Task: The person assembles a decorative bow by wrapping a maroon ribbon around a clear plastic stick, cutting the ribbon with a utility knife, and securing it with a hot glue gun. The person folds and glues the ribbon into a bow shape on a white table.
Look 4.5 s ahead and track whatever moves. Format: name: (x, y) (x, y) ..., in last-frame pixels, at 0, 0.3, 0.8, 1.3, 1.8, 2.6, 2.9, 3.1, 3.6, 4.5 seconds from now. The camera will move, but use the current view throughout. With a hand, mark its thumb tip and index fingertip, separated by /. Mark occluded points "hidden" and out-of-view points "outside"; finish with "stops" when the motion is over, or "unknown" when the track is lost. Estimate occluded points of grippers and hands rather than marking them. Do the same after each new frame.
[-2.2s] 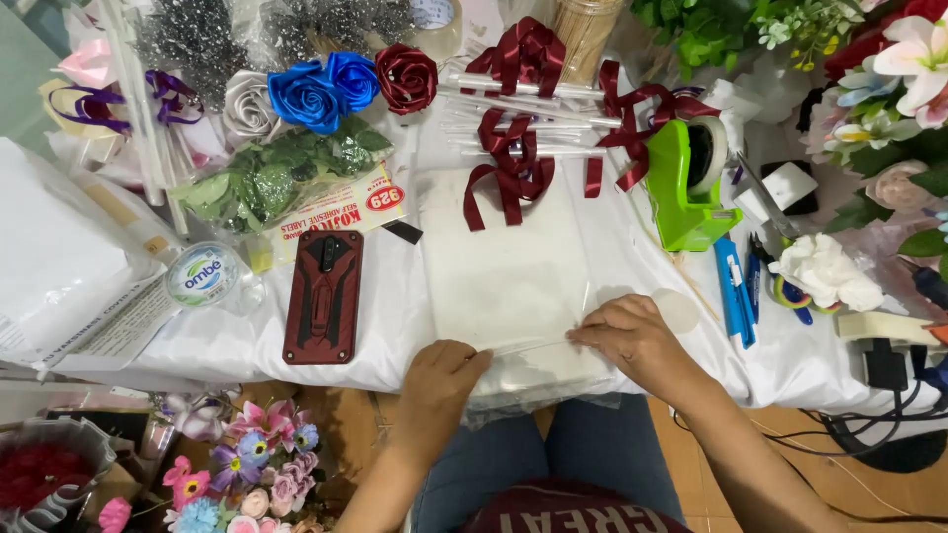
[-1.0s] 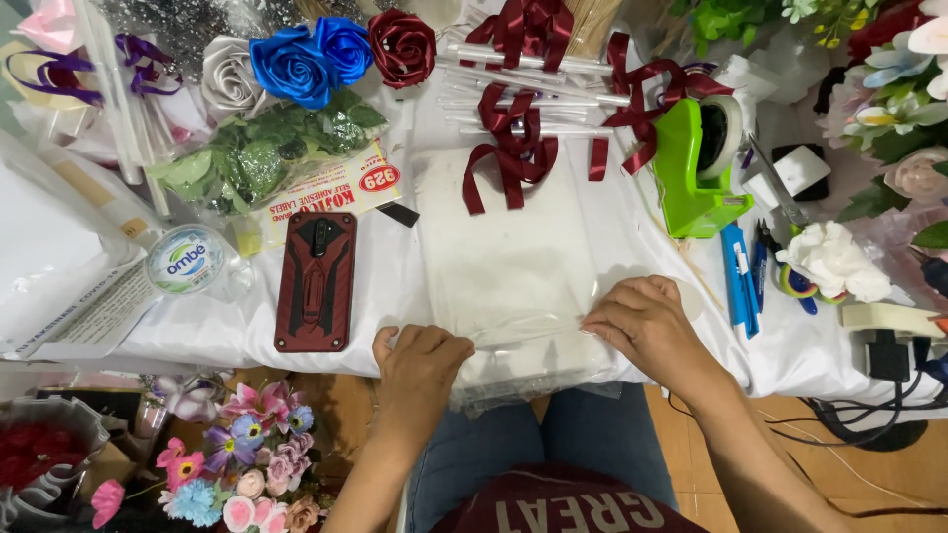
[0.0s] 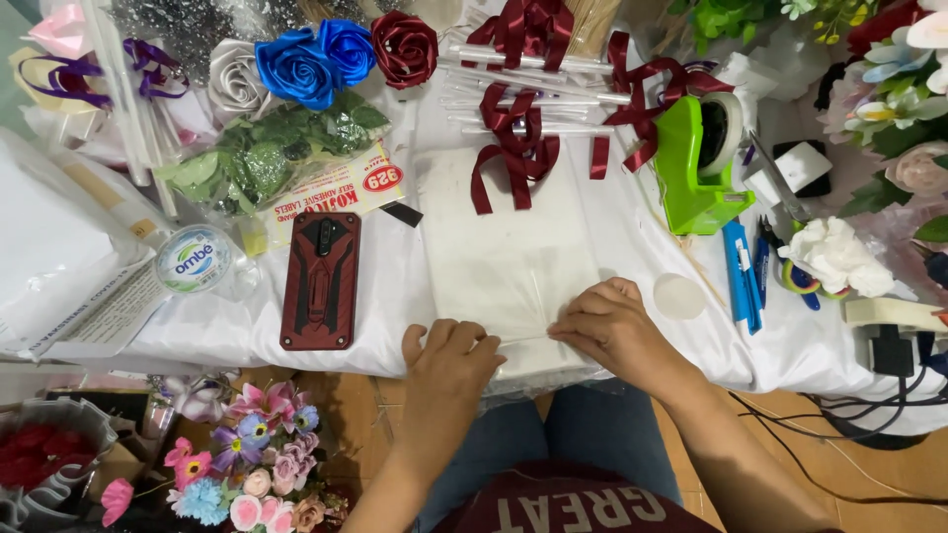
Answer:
left hand: (496, 356)/(493, 354) (465, 354)/(486, 358) (481, 345)/(482, 346) (474, 337)/(472, 340) (475, 353)/(485, 346) (481, 327)/(475, 326) (457, 356)/(491, 339) (491, 334)/(489, 345) (456, 344)/(490, 330) (495, 327)/(488, 338)
right hand: (554, 339)/(549, 332) (568, 338)/(561, 327) (592, 331)/(587, 323) (599, 318)/(599, 320) (607, 318)/(594, 320) (602, 310)/(599, 308) (600, 311)/(587, 315) (582, 331)/(586, 316) (586, 309)/(582, 307) (589, 311)/(575, 313)

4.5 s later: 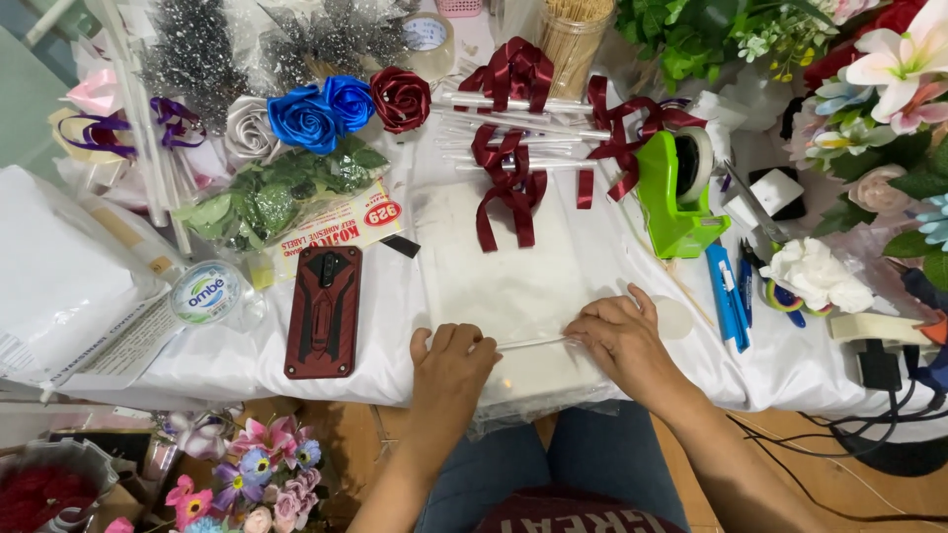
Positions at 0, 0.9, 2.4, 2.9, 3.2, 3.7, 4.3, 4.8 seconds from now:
clear plastic bag with maroon ribbon handle: (512, 287) (515, 292) (513, 279) (514, 275) (512, 270) (512, 264) (521, 305) (523, 297)
left hand: (491, 351)/(484, 361) (495, 352)/(517, 351) (559, 362)/(516, 304) (560, 351)/(518, 295) (553, 345)/(513, 293) (536, 314)/(507, 275) (484, 334)/(509, 322) (495, 309)/(498, 306)
right hand: (581, 333)/(568, 335) (569, 345)/(562, 335) (552, 345)/(536, 322) (551, 324)/(535, 305) (551, 316)/(534, 293) (545, 293)/(535, 280) (557, 323)/(546, 312) (562, 307)/(558, 297)

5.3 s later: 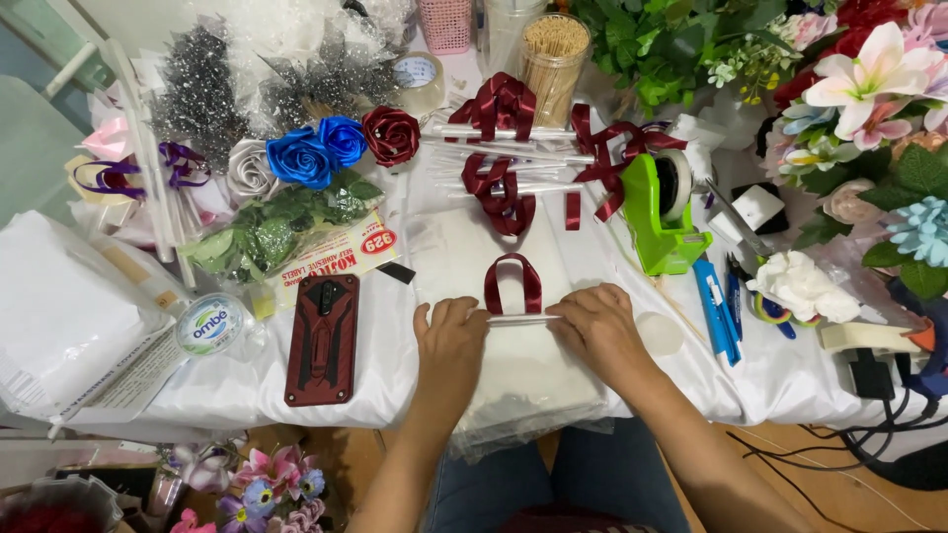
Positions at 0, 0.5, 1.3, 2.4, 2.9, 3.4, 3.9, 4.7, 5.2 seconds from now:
clear plastic bag with maroon ribbon handle: (515, 317) (511, 327) (502, 335) (515, 337) (547, 328) (546, 421) (571, 348) (580, 360) (564, 361)
left hand: (486, 324)/(487, 321) (525, 349)/(499, 330) (505, 333)/(504, 314) (519, 341)/(520, 318) (530, 381)/(524, 306) (592, 363)/(615, 380) (580, 341)/(583, 342) (598, 355)/(588, 371) (581, 345)/(582, 361)
right hand: (552, 325)/(550, 314) (546, 339)/(549, 333) (570, 357)/(583, 295) (581, 357)/(580, 304) (622, 338)/(612, 326) (626, 359)/(611, 364) (615, 327)/(606, 276) (638, 300)/(620, 278) (688, 219)/(684, 236)

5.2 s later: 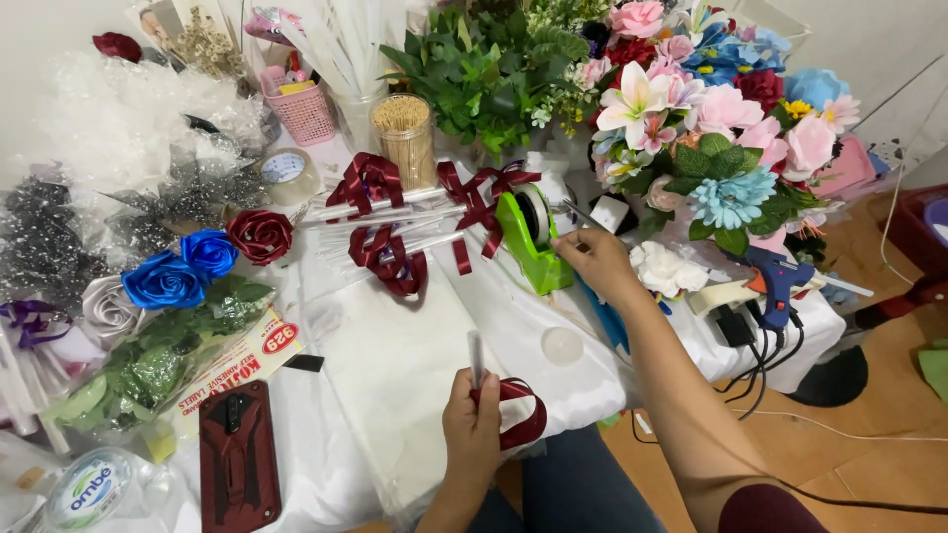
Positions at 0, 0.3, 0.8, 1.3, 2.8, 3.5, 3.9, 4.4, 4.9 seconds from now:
clear plastic bag with maroon ribbon handle: (480, 400) (465, 403) (468, 403) (469, 400) (475, 406) (488, 418) (486, 421) (444, 405) (435, 402)
left hand: (491, 379)/(497, 394) (466, 369)/(461, 399) (469, 370)/(473, 394) (470, 368)/(471, 393) (472, 365)/(476, 386) (481, 369)/(495, 374) (482, 374)/(493, 385) (427, 360)/(429, 381) (408, 363)/(421, 383)
right hand: (552, 240)/(556, 255) (553, 239)/(555, 249) (564, 241)/(567, 252) (567, 257)/(573, 275) (500, 336)/(456, 339) (504, 339)/(466, 339) (505, 381)/(468, 346) (568, 259)/(564, 241) (548, 240)/(553, 258)

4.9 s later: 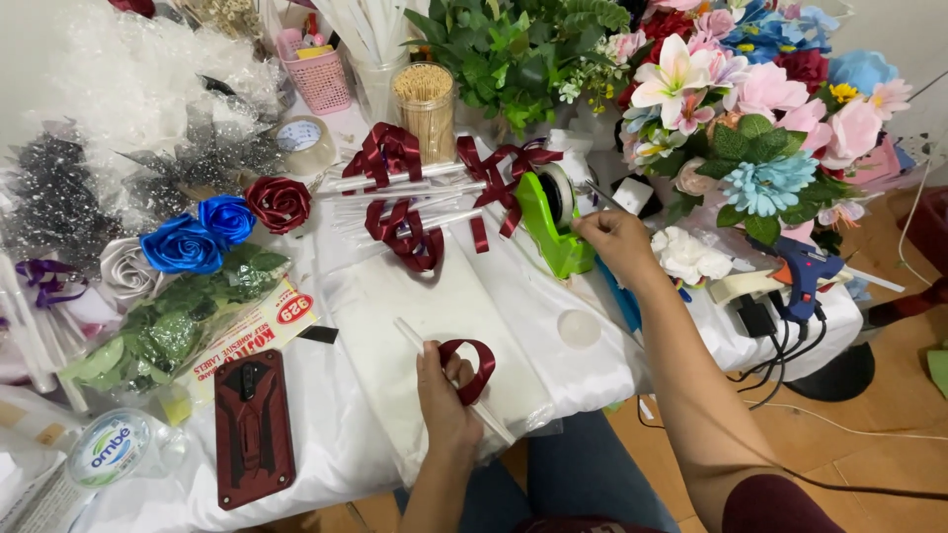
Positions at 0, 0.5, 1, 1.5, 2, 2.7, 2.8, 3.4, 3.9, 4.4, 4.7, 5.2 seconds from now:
clear plastic bag with maroon ribbon handle: (455, 381) (454, 381) (454, 382) (455, 381) (455, 378) (439, 373) (436, 366) (458, 329) (455, 346) stops
left hand: (428, 340)/(440, 360) (428, 342)/(439, 360) (429, 342)/(440, 361) (431, 340)/(440, 362) (431, 339)/(441, 361) (399, 350)/(421, 358) (388, 347)/(413, 356) (442, 344)/(444, 321) (491, 339)/(482, 334) (505, 340)/(496, 337) stops
right hand: (574, 221)/(578, 240) (575, 220)/(583, 238) (578, 221)/(580, 232) (591, 235)/(603, 254) (585, 245)/(589, 255) (536, 384)/(548, 310) (513, 429)/(535, 333) (549, 345)/(615, 278) (547, 339)/(578, 281) (552, 346)/(591, 290) (604, 324)/(552, 326) (580, 330)/(526, 348)

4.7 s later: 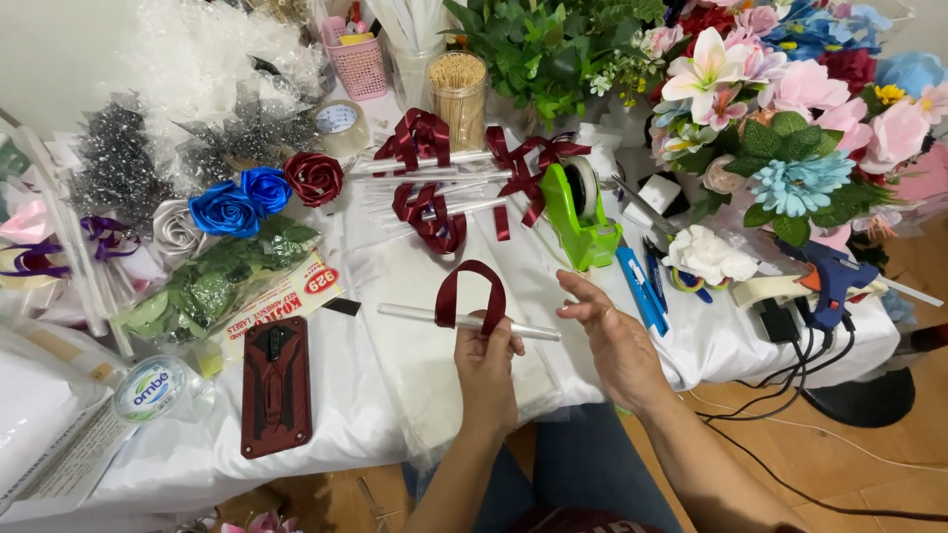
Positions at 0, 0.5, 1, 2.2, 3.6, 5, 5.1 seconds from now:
clear plastic bag with maroon ribbon handle: (470, 321) (472, 324) (476, 330) (526, 339) (525, 339) (454, 164) (454, 163)
left hand: (508, 322)/(499, 319) (511, 325)/(503, 321) (512, 331)/(505, 333) (468, 349)/(429, 321) (434, 346)/(415, 317) (552, 216)/(524, 212) (544, 218)/(528, 214)
right hand: (613, 310)/(562, 310) (589, 314)/(535, 329) (571, 322)/(546, 309) (591, 340)/(596, 290) (617, 331)/(611, 289) (636, 340)/(626, 329) (638, 339)/(626, 328)

